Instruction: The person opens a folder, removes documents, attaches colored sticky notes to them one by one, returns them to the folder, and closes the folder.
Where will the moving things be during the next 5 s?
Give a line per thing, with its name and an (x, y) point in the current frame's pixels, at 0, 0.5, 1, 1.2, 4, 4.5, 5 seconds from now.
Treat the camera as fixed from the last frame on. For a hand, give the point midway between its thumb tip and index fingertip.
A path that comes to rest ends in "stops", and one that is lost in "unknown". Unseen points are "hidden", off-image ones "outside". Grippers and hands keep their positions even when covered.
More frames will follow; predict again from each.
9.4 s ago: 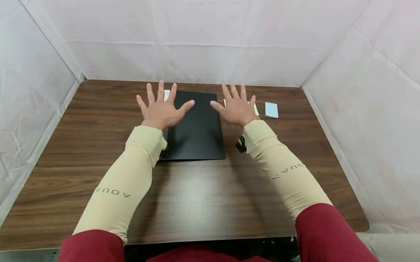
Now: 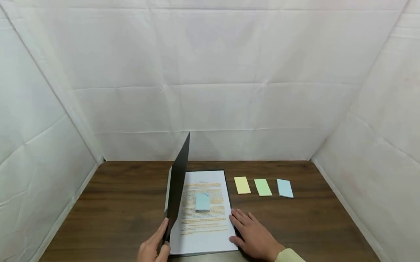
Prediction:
black folder: hidden (175, 186) (164, 192) (159, 193) hidden hidden (130, 214)

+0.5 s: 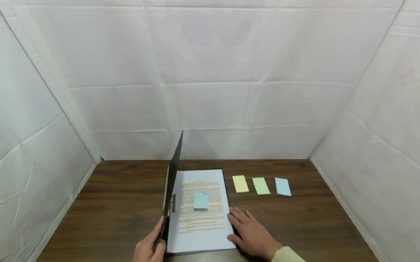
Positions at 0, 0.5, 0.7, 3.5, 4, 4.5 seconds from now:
black folder: (173, 185) (162, 191) (158, 192) hidden hidden (128, 213)
left hand: (166, 223) (161, 226) (159, 233) unknown

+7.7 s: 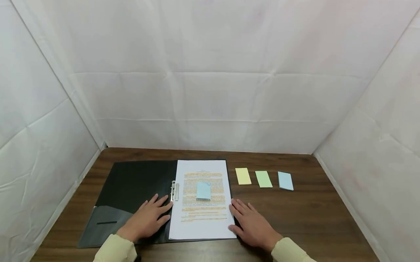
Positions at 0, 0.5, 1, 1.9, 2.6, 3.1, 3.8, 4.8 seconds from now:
left hand: (175, 207) (174, 207) (174, 204) (176, 185) (179, 176) (173, 178) (134, 187) (99, 197)

